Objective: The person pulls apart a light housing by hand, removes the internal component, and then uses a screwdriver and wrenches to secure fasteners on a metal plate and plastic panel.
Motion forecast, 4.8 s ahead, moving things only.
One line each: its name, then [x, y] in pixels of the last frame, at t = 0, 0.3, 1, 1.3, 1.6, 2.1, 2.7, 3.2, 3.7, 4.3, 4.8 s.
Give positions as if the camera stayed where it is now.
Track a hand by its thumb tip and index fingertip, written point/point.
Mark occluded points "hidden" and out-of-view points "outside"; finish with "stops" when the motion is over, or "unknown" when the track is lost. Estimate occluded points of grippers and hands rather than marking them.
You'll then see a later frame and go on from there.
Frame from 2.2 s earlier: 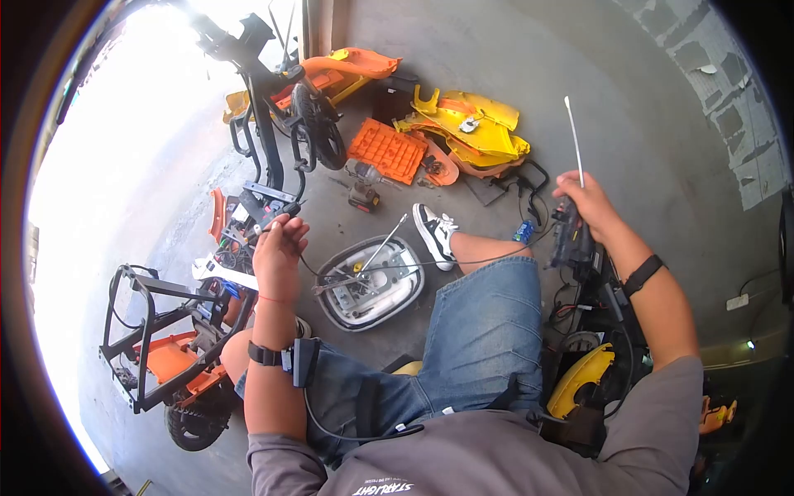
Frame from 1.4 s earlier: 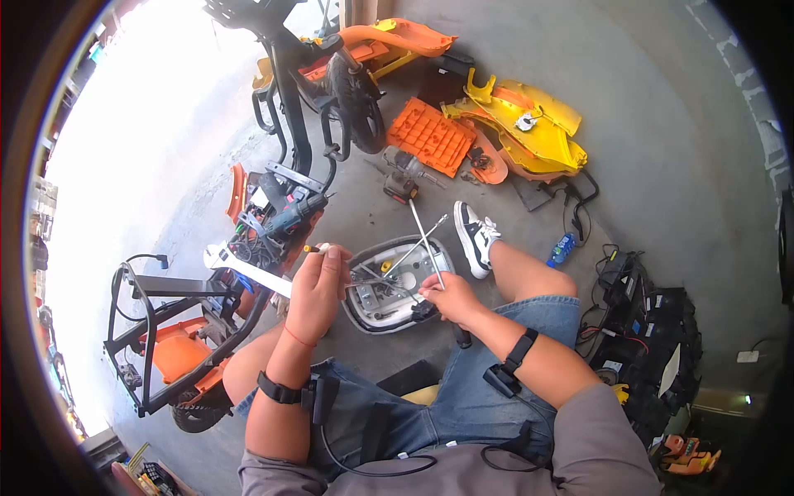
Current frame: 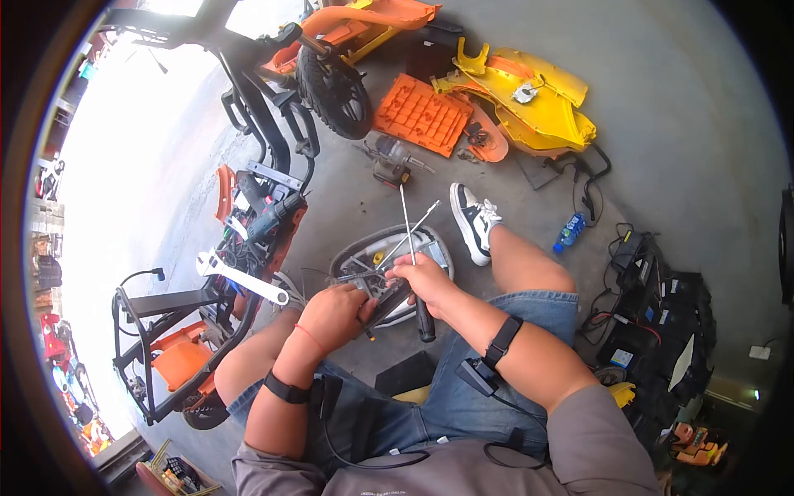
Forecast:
long flathead screwdriver with black handle: [413, 260] [405, 272] [395, 277] [388, 270] [409, 266] [439, 298] [419, 321] [400, 322] [386, 324] [443, 256] [430, 286]
red and amber tail light with cable: [388, 303] [380, 316] [369, 304] [357, 289] [364, 291] [338, 339] [315, 346] [308, 337] [285, 349] [369, 258] [409, 288]
left hand: [373, 304]/[359, 309] [366, 310]/[352, 317] [361, 297]/[348, 302] [349, 280]/[339, 283] [319, 266]/[309, 255] [289, 302]/[312, 281] [281, 316]/[304, 291] [274, 299]/[304, 292] [254, 309]/[285, 293] [231, 286]/[242, 258] [237, 269]/[274, 278]
right hand: [394, 268]/[394, 264] [386, 281]/[388, 279] [377, 285]/[377, 281] [368, 283]/[371, 268] [378, 283]/[394, 267] [420, 287]/[409, 307] [379, 341]/[390, 309] [373, 333]/[379, 322] [387, 334]/[363, 318] [402, 257]/[408, 262] [409, 281]/[417, 289]

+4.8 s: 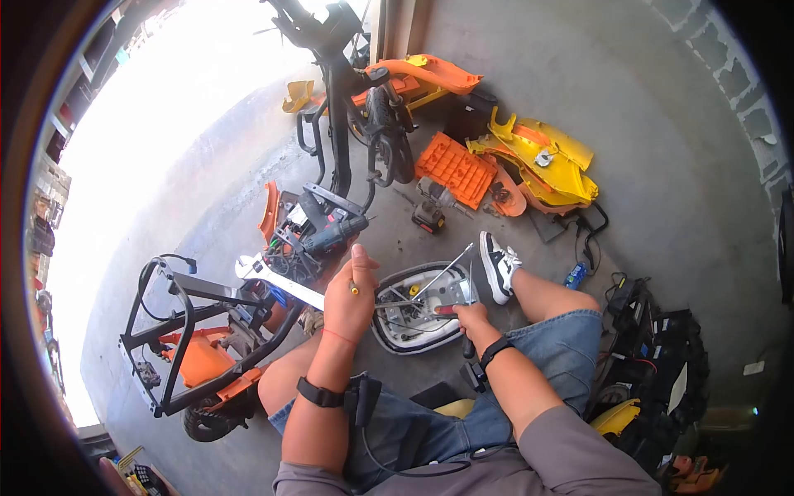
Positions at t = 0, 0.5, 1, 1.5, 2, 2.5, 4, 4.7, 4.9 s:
long flathead screwdriver with black handle: [470, 310] [469, 315] [485, 261] [504, 244] [551, 229] [458, 257] [413, 276] [388, 297] [385, 300]
left hand: [358, 249]/[373, 270] [400, 243]/[412, 272] [431, 258]/[436, 266] [429, 277]/[413, 239] [429, 281]/[421, 263] [445, 294]/[437, 273] [441, 307]/[435, 300] [435, 347]/[434, 343] [428, 352]/[429, 349]
right hand: [453, 305]/[458, 313] [458, 316]/[468, 318] [473, 268]/[466, 267] [492, 259]/[489, 250] [539, 226]/[538, 226] [454, 262]/[450, 261] [420, 282]/[411, 270] [412, 301]/[395, 293] [404, 306]/[389, 294]

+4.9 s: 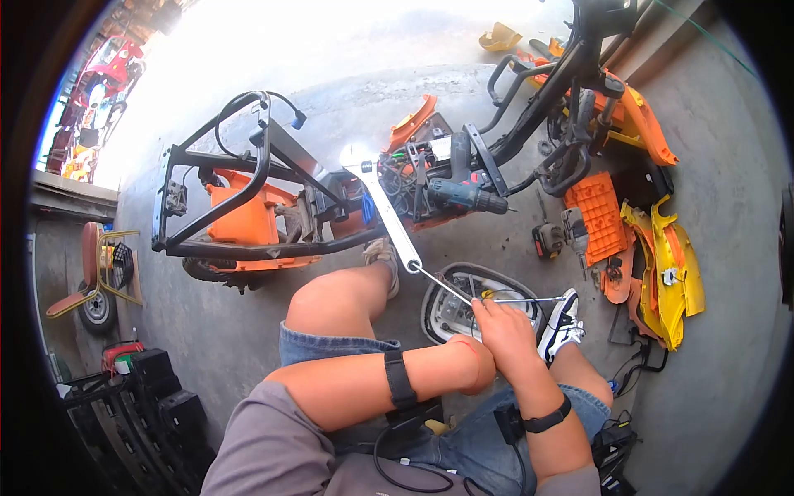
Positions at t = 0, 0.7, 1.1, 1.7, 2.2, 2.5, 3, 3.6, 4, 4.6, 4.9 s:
long flathead screwdriver with black handle: [471, 304] [463, 304] [430, 275] [492, 299] [515, 280] [463, 225] [421, 216] [445, 227] [475, 233] [469, 219] [471, 218]
silver T-handle wrench and combination spanner: [502, 301] [502, 301] [502, 301] [502, 301] [502, 301] [502, 301] [495, 298] [498, 299] [532, 294] [536, 293] [549, 279]
left hand: [468, 383]/[469, 377] [453, 360]/[449, 359] [470, 320]/[453, 316] [478, 291]/[462, 283] [524, 265]/[515, 263] [483, 222]/[495, 227] [446, 212]/[461, 215] [466, 222]/[480, 226] [501, 232]/[517, 236] [490, 219]/[508, 224] [485, 212]/[504, 217]
right hand: [483, 325]/[479, 302] [471, 319]/[474, 314] [472, 320]/[475, 316] [512, 312]/[510, 309] [520, 310]/[513, 290] [501, 307]/[501, 307] [475, 299]/[477, 296] [472, 298]/[477, 294] [531, 315]/[536, 315] [551, 310]/[558, 316] [588, 293]/[587, 288]

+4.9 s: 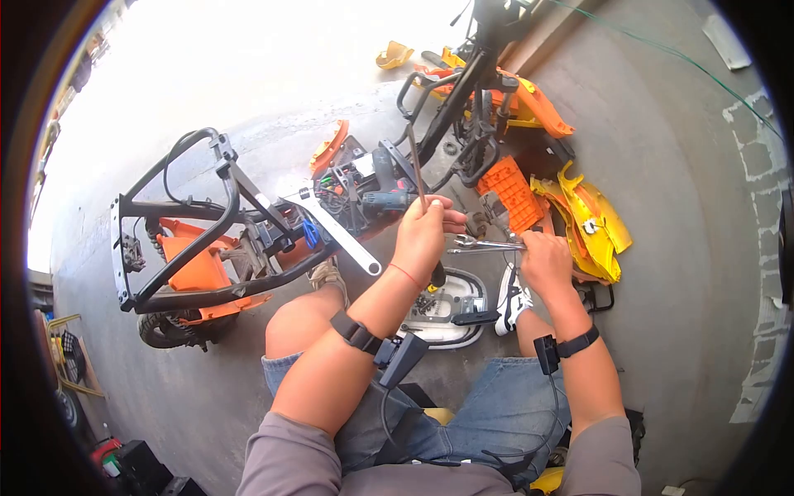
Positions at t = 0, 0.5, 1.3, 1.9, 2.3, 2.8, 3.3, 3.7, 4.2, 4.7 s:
long flathead screwdriver with black handle: [424, 208] [391, 208] [408, 215] [427, 231] [430, 226] [414, 224] [428, 227] [444, 247] [465, 267] [491, 274]
silver T-handle wrench and combination spanner: [493, 246] [514, 185] [387, 236] [387, 232] [373, 225] [343, 200] [346, 208] stops
left hand: [435, 201]/[449, 201] [398, 197]/[413, 196] [404, 216]/[411, 222] [422, 234]/[425, 225] [422, 230]/[424, 220] [413, 223]/[413, 215] [424, 227]/[424, 220] [448, 244]/[451, 243] [473, 263]/[472, 261] [492, 275]/[489, 270]
right hand: [528, 246]/[526, 242] [525, 175]/[518, 179] [422, 236]/[414, 240] [396, 228]/[387, 234] [388, 230]/[392, 234] [347, 218]/[353, 209] [407, 266]/[405, 265] [444, 355]/[444, 354] [473, 304]/[481, 319] [482, 299]/[479, 308]

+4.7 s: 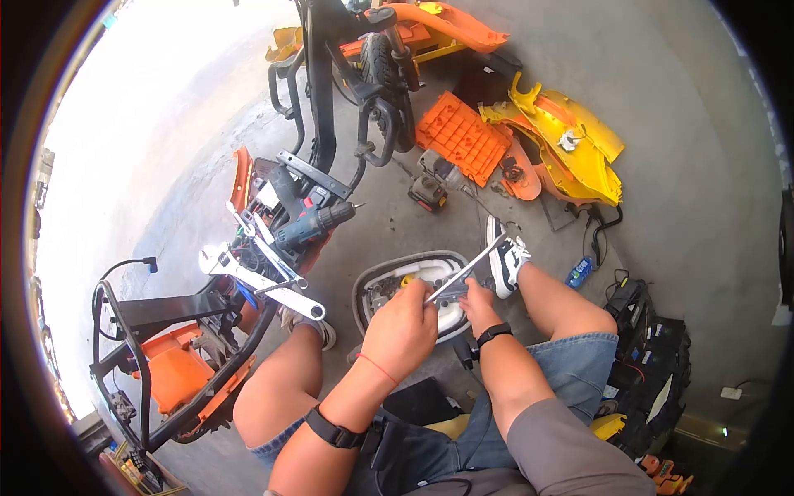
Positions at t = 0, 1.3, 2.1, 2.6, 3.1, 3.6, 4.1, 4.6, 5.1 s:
long flathead screwdriver with black handle: [428, 301] [383, 362] [358, 366] [395, 355] [377, 291] [503, 292] [487, 312] [478, 309] [458, 335]
red and amber tail light with cable: [457, 294] [95, 249] [315, 161] [315, 172] stops
left hand: [429, 304]/[426, 295] [387, 354]/[390, 342] [387, 357]/[386, 343] [389, 352]/[391, 339] [379, 268]/[394, 264] [429, 252]/[408, 237] [355, 247]/[349, 226] [347, 251]/[346, 233] [338, 244]/[336, 226]
right hand: [464, 278]/[466, 286] [68, 263]/[82, 211] [303, 169]/[324, 157] [370, 222]/[370, 209] [423, 334]/[413, 323] [516, 305]/[516, 293] [495, 321]/[494, 307] [479, 316]/[483, 305] [461, 345]/[467, 336]

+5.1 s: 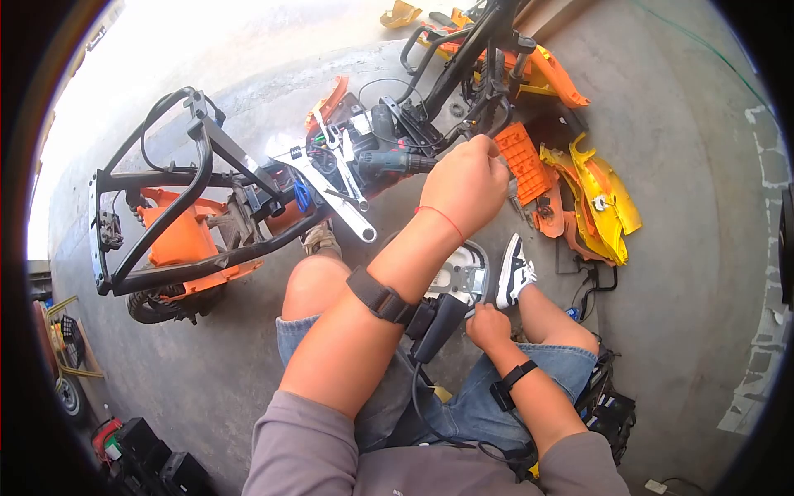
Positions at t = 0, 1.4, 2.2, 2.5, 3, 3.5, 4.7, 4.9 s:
long flathead screwdriver with black handle: [473, 310] [489, 276] [475, 272] [493, 288] [488, 288] [493, 289] [500, 277] [486, 301]
left hand: [495, 161]/[488, 152] [492, 157]/[488, 153] [509, 176]/[501, 171] [507, 168]/[499, 168] [495, 166]/[485, 160] [508, 179]/[497, 170] [509, 166]/[489, 158] [514, 173]/[493, 165]
right hand: [474, 318]/[480, 314] [500, 284]/[500, 282] [482, 295]/[485, 295] [499, 287]/[499, 294] [482, 302]/[486, 295] [487, 304]/[489, 295] [505, 280]/[505, 283] [488, 301]/[483, 306]

